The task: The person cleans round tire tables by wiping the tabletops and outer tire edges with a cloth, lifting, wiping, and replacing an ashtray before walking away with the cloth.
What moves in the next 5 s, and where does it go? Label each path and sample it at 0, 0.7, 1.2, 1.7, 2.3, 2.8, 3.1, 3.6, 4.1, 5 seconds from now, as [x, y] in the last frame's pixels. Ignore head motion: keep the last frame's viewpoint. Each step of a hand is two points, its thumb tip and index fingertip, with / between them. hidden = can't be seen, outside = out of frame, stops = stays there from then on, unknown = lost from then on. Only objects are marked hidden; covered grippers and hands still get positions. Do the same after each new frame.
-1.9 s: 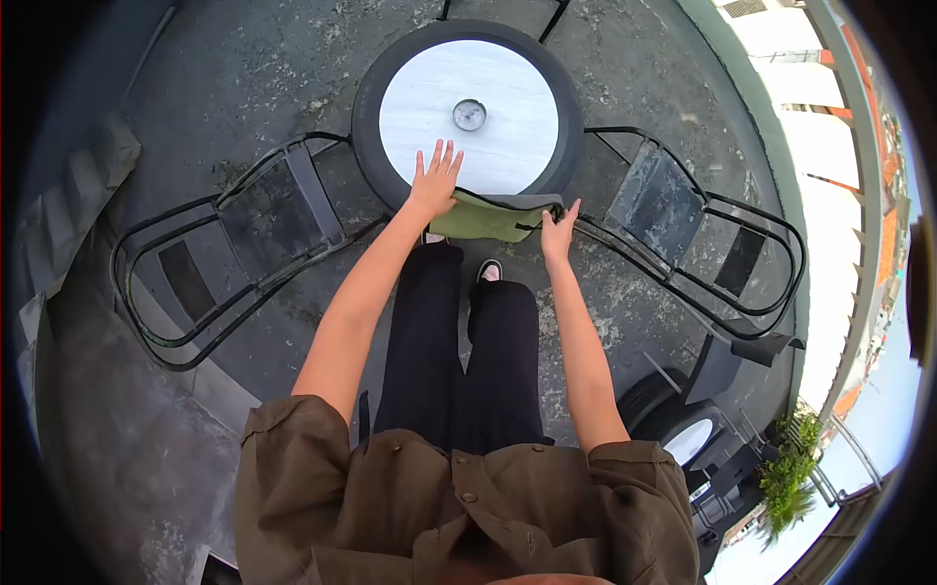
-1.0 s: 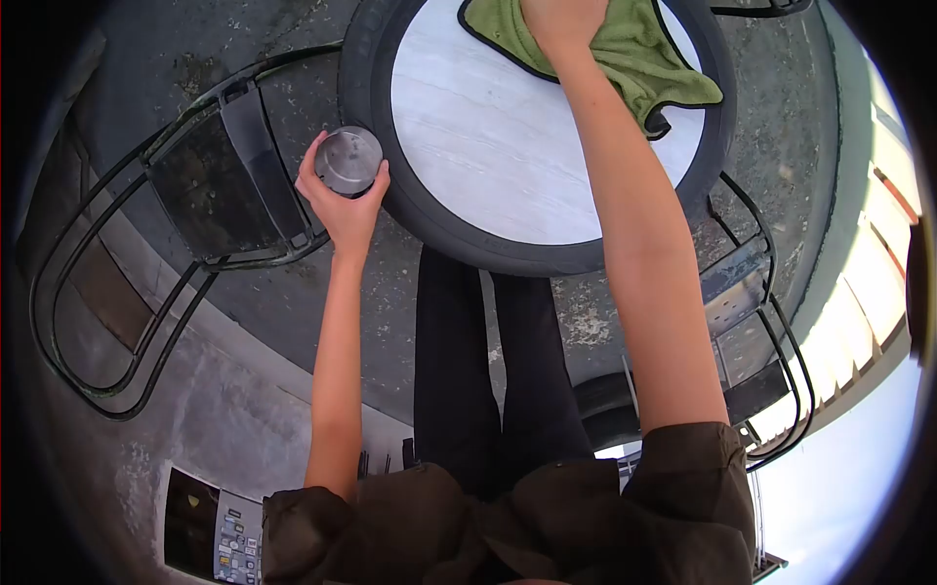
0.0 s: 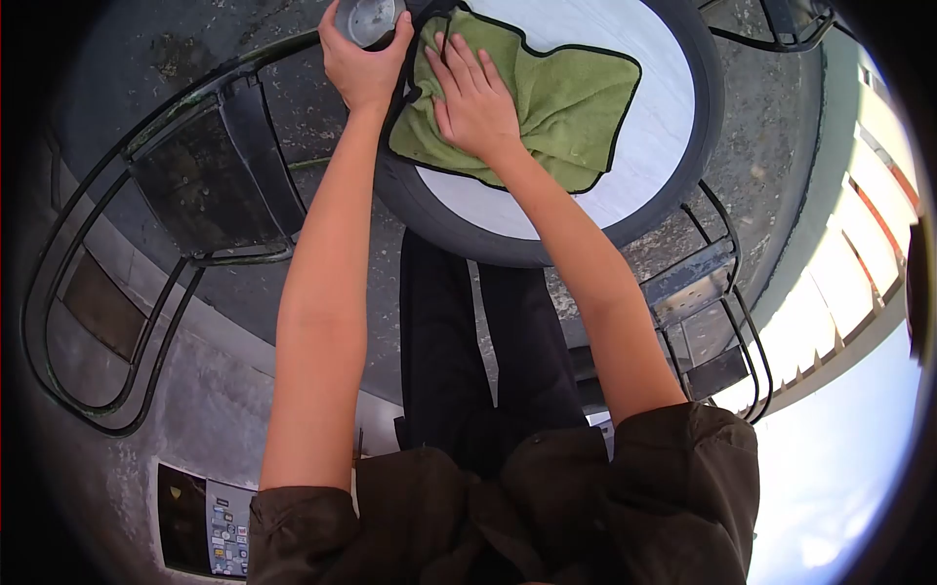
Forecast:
green and grey cloth: [520, 105] [518, 101] [606, 69] [555, 138] [519, 89] [481, 201] [617, 193] [551, 69] [603, 189] [496, 219]
round metal ashtray: [370, 18] [366, 29] [365, 23] [368, 25] [367, 28] [369, 37] [370, 29] [370, 21] [371, 35] [357, 41]
left hand: [408, 16]/[337, 2] [398, 17]/outside [398, 13]/outside [398, 14]/outside [397, 12]/outside [397, 9]/outside [399, 12]/outside [402, 13]/outside [401, 13]/outside [397, 36]/[351, 13]
right hand: [440, 99]/[431, 56] [449, 103]/[439, 73] outside [505, 146]/[495, 126] outside [453, 191]/[452, 178] [612, 174]/[625, 147] outside [597, 172]/[609, 145] [449, 219]/[432, 203]

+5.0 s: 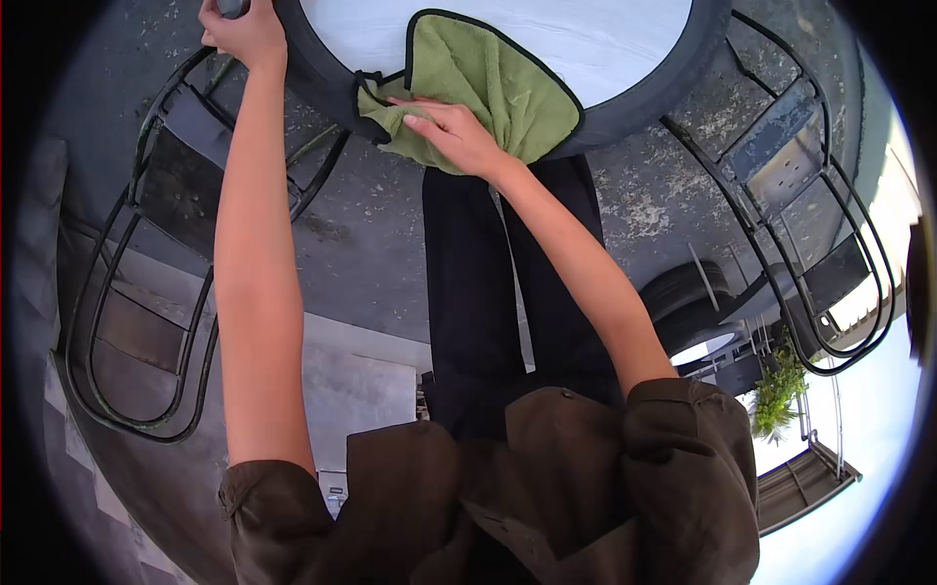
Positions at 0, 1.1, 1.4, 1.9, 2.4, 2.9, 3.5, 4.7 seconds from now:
green and grey cloth: [476, 95] [597, 145] [638, 132] outside [668, 41] outside hidden hidden
round metal ashtray: [231, 6] [575, 83] outside outside outside stops
left hand: outside [607, 127]/[577, 37] [534, 35]/outside outside outside unknown
right hand: [410, 113]/[391, 107] [617, 125]/[594, 85] [687, 147]/[669, 111] outside [626, 25]/[649, 10] unknown

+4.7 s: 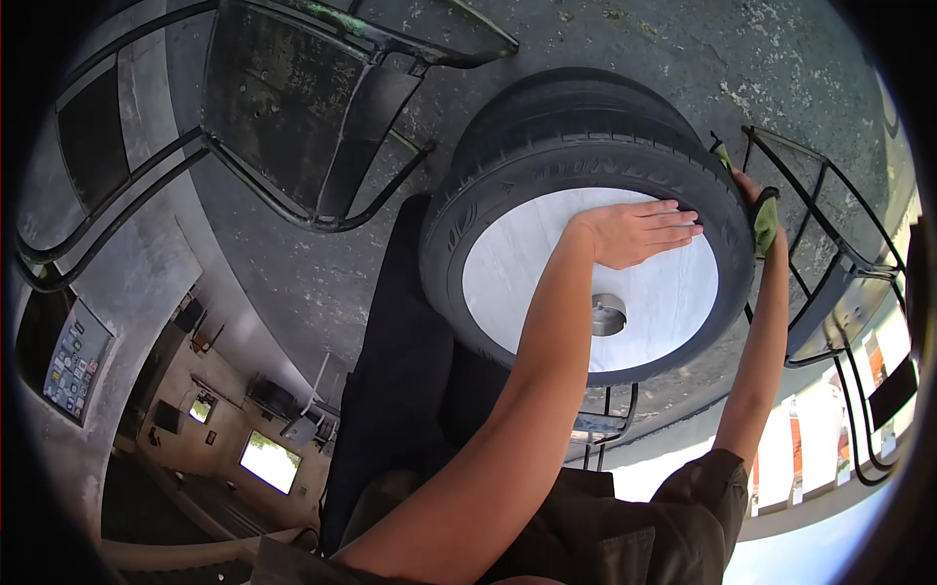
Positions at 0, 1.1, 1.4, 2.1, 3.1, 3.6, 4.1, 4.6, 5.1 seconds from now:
green and grey cloth: [761, 216] [736, 166] [665, 101] [608, 71] [746, 203] [720, 138] [653, 372] [648, 369] [753, 237]
left hand: [651, 249]/[689, 237] [652, 246]/[689, 234] [651, 245]/[688, 233] [650, 242]/[688, 229] [647, 245]/[686, 235] [647, 249]/[681, 236] [667, 265]/[701, 266] [736, 324]/[738, 325] [731, 322]/[739, 321]
right hand: [732, 174]/[717, 177] [719, 160]/[710, 150] [658, 82]/[653, 73] [582, 66]/[581, 71] [756, 225]/[740, 209] [712, 157]/[698, 142] [649, 381]/[649, 364] [644, 380]/[645, 361] [759, 259]/[746, 232]

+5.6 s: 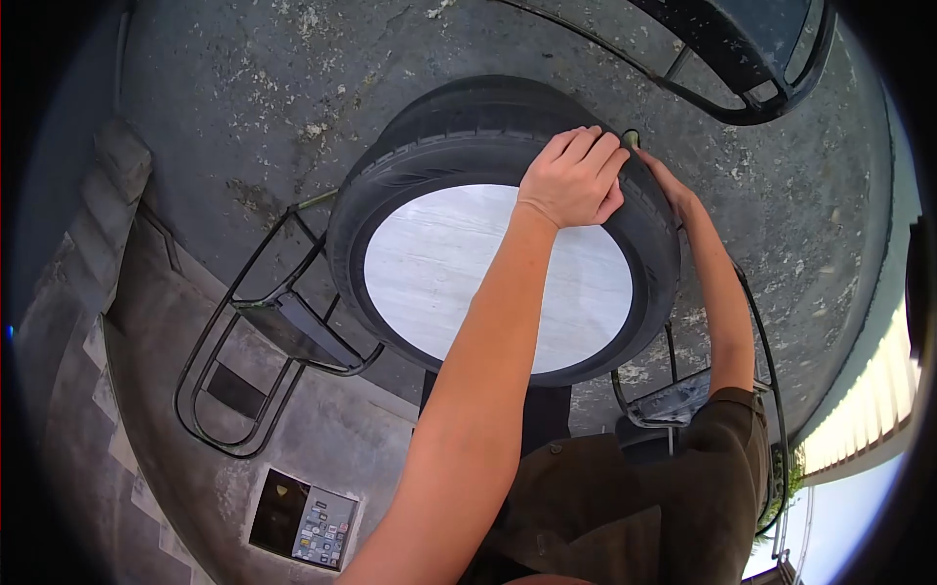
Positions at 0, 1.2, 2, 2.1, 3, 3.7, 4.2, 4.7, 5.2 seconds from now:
green and grey cloth: [631, 140] [668, 298] [646, 352] [658, 319] hidden hidden [427, 359] [429, 384] [513, 404]
left hand: [611, 177]/[621, 156] [612, 170]/[630, 160] [625, 189]/[626, 154] [626, 190]/[626, 153] [558, 317]/[560, 288] [405, 348]/[385, 324] [385, 342]/[395, 323] [435, 392]/[444, 379] [503, 405]/[513, 392]
right hand: [631, 144]/[617, 161] [665, 318]/[664, 292] [639, 347]/[647, 323] [666, 317]/[670, 285] [567, 341]/[552, 321] [545, 331]/[532, 313] [446, 362]/[432, 353] [431, 398]/[433, 385] [557, 433]/[545, 418]

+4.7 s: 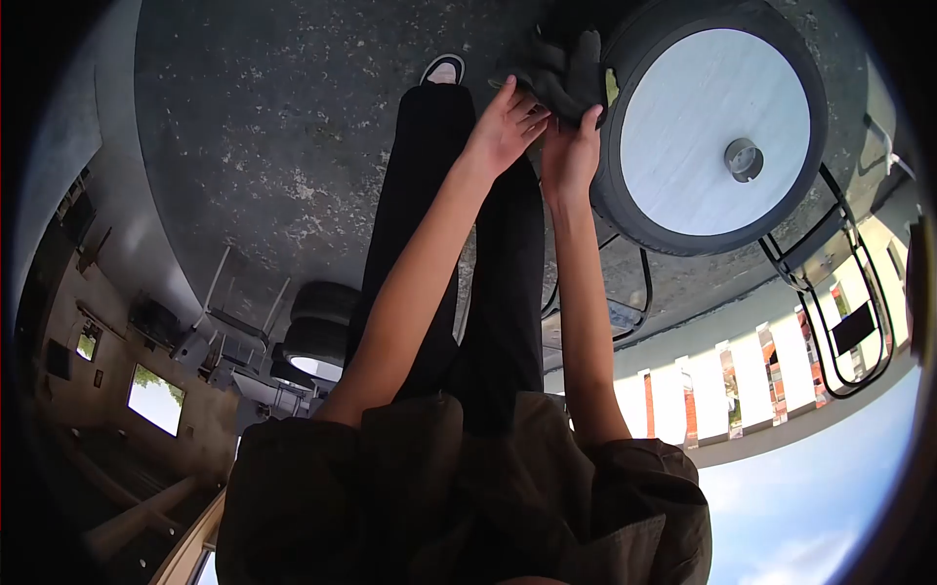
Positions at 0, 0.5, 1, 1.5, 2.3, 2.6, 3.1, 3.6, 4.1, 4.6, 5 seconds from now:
green and grey cloth: [564, 76] [484, 190] [605, 148] [623, 246] [573, 176] [583, 191] [566, 100] [545, 46] outside outside outside
left hand: [511, 79]/[536, 86] [474, 180]/[491, 177] [588, 105]/[584, 85] [619, 224]/[635, 213] [565, 170]/[575, 162] [570, 175]/[581, 165] [563, 91]/[555, 76] [556, 9]/[558, 24] outside outside [650, 50]/[643, 23]
right hand: [599, 105]/[568, 84] [548, 271]/[538, 243] [590, 144]/[613, 116] [614, 195]/[626, 162] [580, 100]/[562, 87] [582, 100]/[562, 86] [628, 35]/[607, 15] [640, 16]/outside [644, 11]/outside outside outside

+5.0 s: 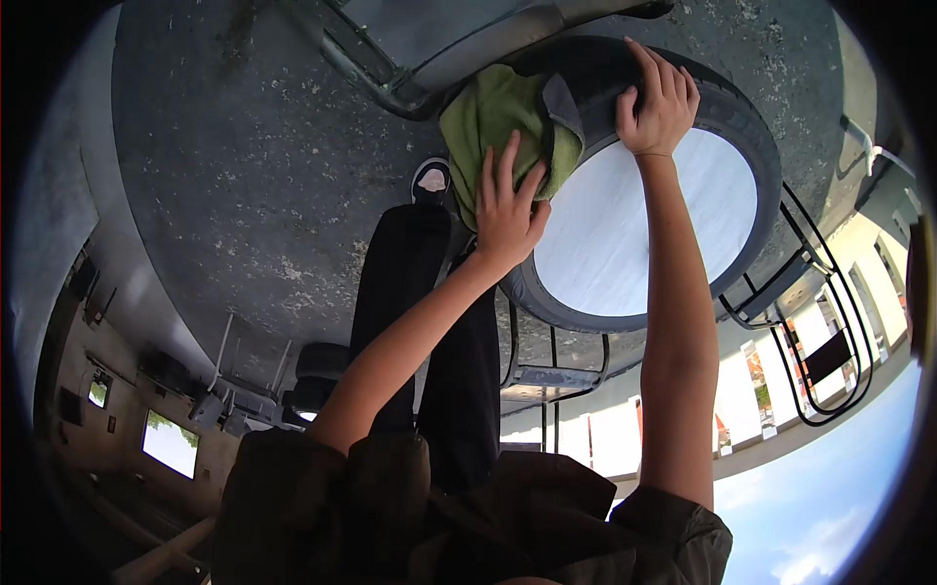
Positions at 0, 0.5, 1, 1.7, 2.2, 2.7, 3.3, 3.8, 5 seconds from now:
green and grey cloth: [508, 139] [532, 108] [476, 184] [553, 89] [602, 34] [594, 97] [712, 65] [789, 137] [629, 294]
left hand: [544, 195]/[538, 163] [531, 115]/[550, 67] [494, 208]/[498, 193] [587, 52]/[585, 66] [610, 37]/[612, 47] [633, 94]/[618, 67] [711, 69]/[689, 69] [778, 144]/[758, 120] [664, 264]/[700, 268]
right hand: [631, 86]/[625, 44] [633, 90]/[630, 44] [632, 91]/[622, 59] [631, 92]/[623, 66] [631, 91]/[627, 69] [739, 118]/[744, 94] [784, 164]/[784, 155] [792, 166]/[813, 158] [663, 294]/[687, 297]

